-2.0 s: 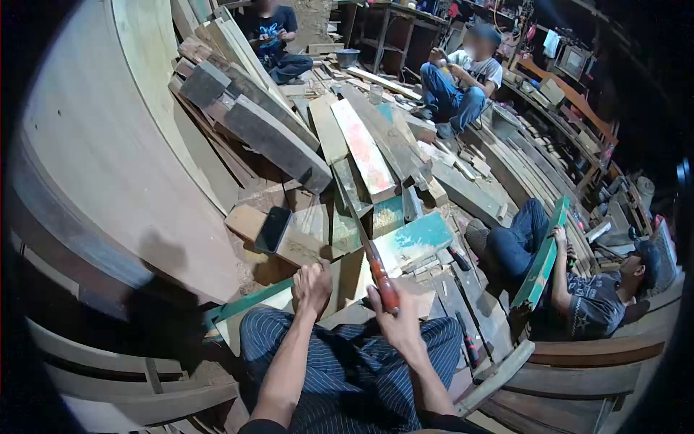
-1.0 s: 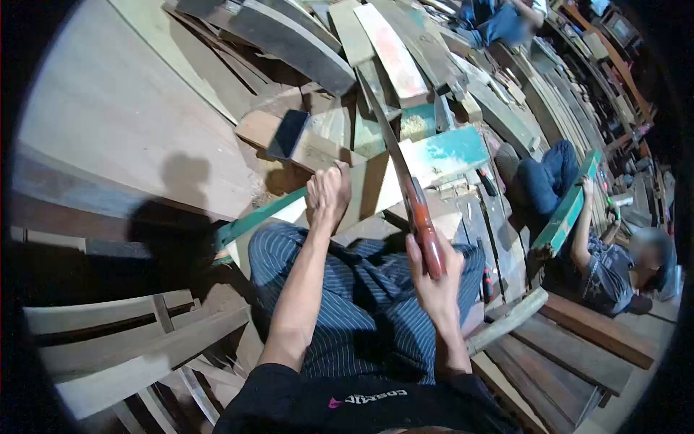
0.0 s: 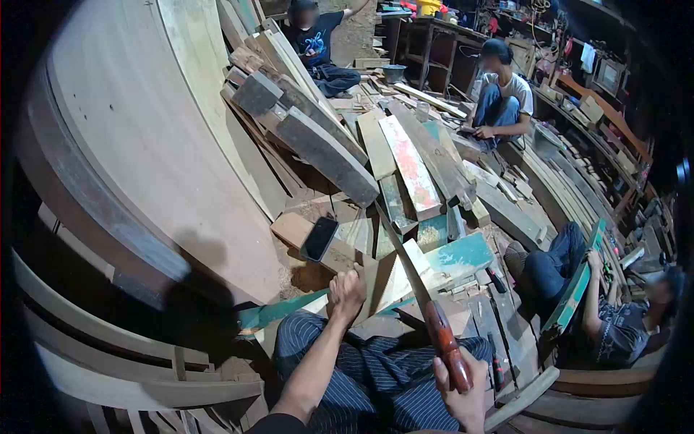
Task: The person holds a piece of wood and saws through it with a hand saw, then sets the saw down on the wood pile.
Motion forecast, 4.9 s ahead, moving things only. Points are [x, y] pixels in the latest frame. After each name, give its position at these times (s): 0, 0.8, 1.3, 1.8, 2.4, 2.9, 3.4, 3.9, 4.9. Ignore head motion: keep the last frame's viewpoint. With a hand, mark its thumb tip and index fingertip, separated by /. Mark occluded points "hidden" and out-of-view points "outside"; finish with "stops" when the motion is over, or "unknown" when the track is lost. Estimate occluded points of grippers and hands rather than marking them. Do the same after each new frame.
hand saw with reddish wooden handle: [420, 291] [408, 255] [408, 259] [418, 257] [415, 268] [420, 263] [428, 302] [417, 276] [424, 305]
right hand: [434, 361]/[441, 364] [415, 303]/[423, 306] [416, 323]/[427, 311] [434, 296]/[442, 291] [422, 330]/[433, 320] [426, 317]/[435, 310] [443, 380]/[450, 365] [417, 338]/[429, 329] [425, 383]/[438, 378]

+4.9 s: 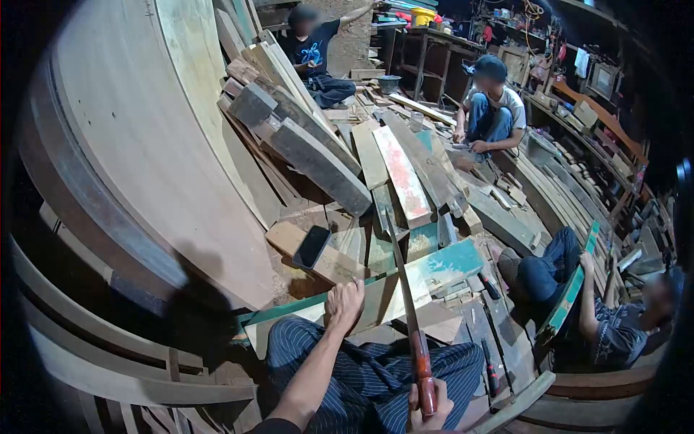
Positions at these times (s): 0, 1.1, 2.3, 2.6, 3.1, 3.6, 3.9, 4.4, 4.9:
hand saw with reddish wooden handle: [410, 309] [407, 314] [414, 306] [412, 294] [405, 294] [407, 298] stops
right hand: [411, 386]/[425, 381] [404, 391]/[415, 380] [423, 372]/[431, 370] [423, 358]/[436, 359] [404, 363]/[415, 362] [404, 366]/[414, 362] [398, 363]/[409, 358] stops

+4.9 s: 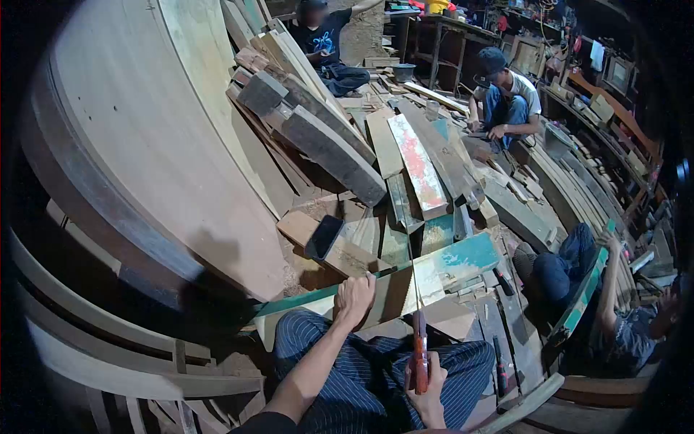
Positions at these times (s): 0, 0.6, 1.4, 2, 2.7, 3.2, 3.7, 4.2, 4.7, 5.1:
hand saw with reddish wooden handle: [418, 297] [417, 298] [417, 299] [417, 298] [417, 293] [418, 291] [417, 275] [416, 280] stops
right hand: [405, 365]/[417, 360] [405, 366]/[418, 360] [406, 366]/[417, 361] [405, 365]/[416, 362] [406, 358]/[420, 358] [409, 357]/[421, 356] [409, 334]/[420, 334] [406, 340]/[418, 332] [405, 344]/[418, 337] [404, 343]/[418, 341]

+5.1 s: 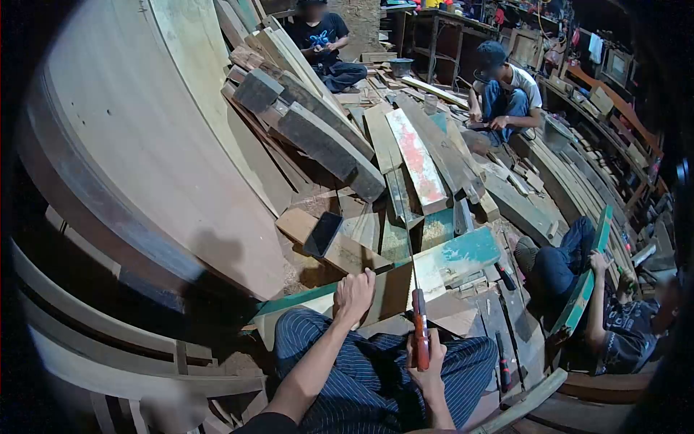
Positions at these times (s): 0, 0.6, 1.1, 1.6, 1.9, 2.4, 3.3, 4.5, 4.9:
hand saw with reddish wooden handle: [415, 278] [415, 278] [415, 279] [419, 269] [421, 277] [421, 285] [425, 313] [419, 291] [418, 289]
right hand: [404, 341]/[419, 338] [406, 340]/[419, 337] [405, 342]/[418, 338] [417, 334]/[426, 334] [420, 343]/[430, 343] [415, 360]/[427, 360] [420, 400]/[431, 399] [411, 353]/[423, 352] [410, 353]/[421, 351]

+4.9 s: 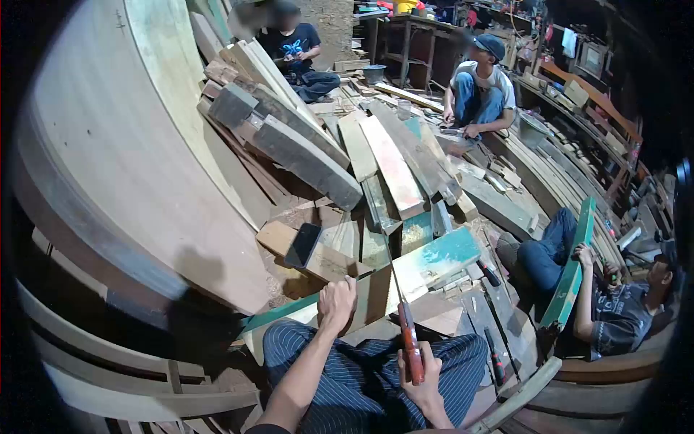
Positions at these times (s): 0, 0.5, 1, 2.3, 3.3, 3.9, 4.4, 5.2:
hand saw with reddish wooden handle: [399, 293] [400, 294] [394, 285] [399, 279] stops
left hand: [348, 276]/[343, 293] [348, 276]/[343, 292] [349, 277]/[346, 294] [366, 270]/[360, 278] stops

